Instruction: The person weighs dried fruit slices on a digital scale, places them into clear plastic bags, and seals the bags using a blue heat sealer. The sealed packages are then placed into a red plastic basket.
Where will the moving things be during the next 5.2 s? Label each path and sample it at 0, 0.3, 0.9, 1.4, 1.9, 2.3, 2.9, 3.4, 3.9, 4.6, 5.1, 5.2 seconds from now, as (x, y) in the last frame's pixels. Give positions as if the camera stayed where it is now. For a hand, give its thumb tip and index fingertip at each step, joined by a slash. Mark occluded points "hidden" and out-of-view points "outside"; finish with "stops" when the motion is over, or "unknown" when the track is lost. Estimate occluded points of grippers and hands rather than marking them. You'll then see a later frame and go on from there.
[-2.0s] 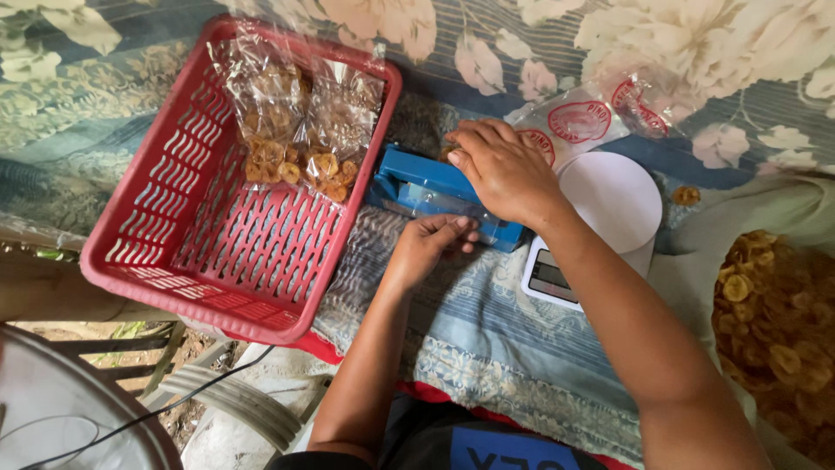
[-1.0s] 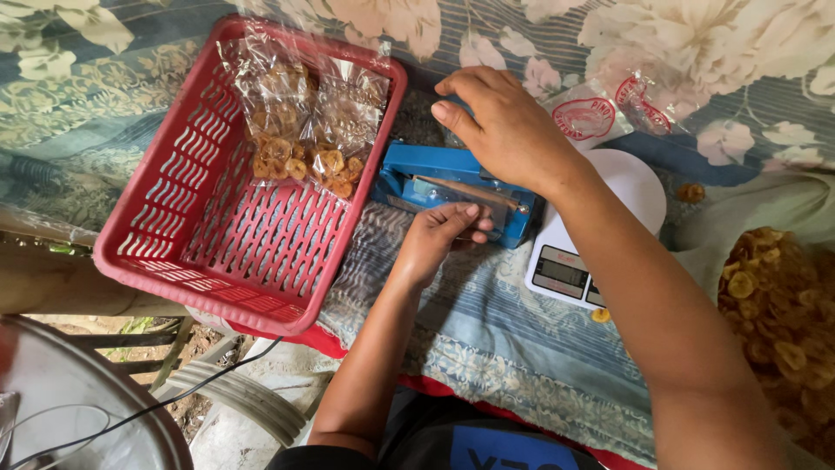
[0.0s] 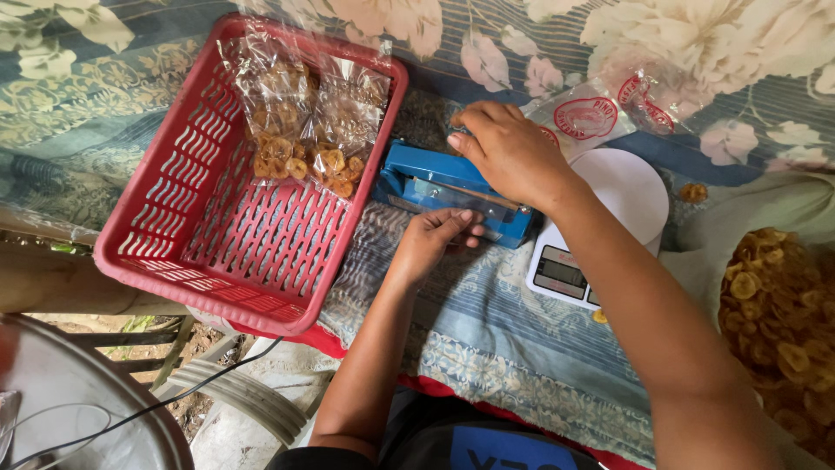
right hand: (456, 142)/(461, 124) (458, 147)/(461, 131) (480, 153)/(465, 126) (486, 161)/(465, 135) (486, 161)/(468, 140) (486, 158)/(468, 141) (484, 157)/(468, 136) (482, 151)/(467, 138) (477, 122)/(460, 105) (466, 113)/(450, 96) (464, 120)/(452, 107) (464, 124)/(452, 111)

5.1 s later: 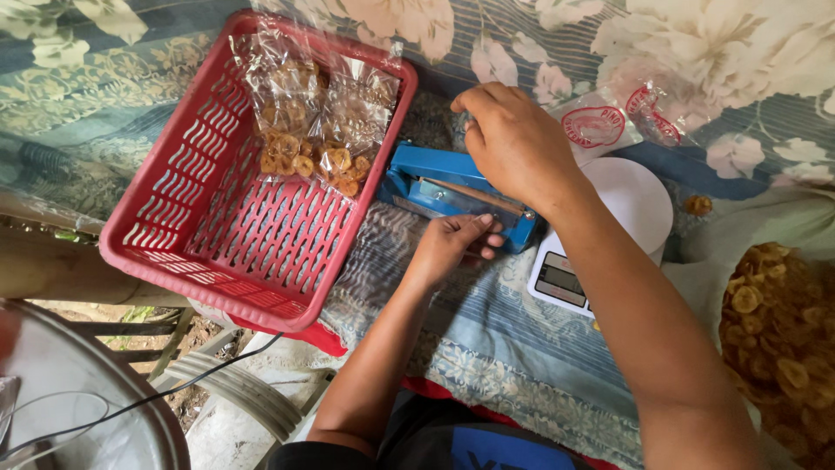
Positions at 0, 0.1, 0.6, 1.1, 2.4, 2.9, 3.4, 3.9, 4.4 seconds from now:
left hand: (487, 217)/(498, 230) (487, 216)/(498, 228) (487, 212)/(498, 222) (486, 213)/(498, 223) (470, 206)/(484, 222) stops
right hand: (473, 123)/(461, 110) (473, 127)/(461, 114) (478, 140)/(467, 127) (486, 151)/(467, 136) (490, 160)/(466, 139) (491, 160)/(468, 140) (493, 160)/(469, 142) stops

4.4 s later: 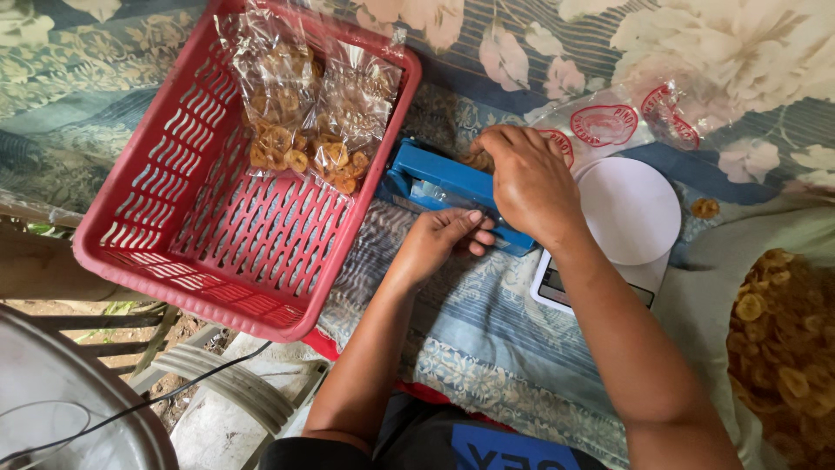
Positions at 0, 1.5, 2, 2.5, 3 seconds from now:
left hand: (475, 214)/(489, 225) (485, 204)/(499, 210) (486, 207)/(496, 216) stops
right hand: (502, 163)/(480, 147) (504, 135)/(481, 118) (500, 149)/(479, 128) (502, 155)/(479, 136) (504, 160)/(478, 141)

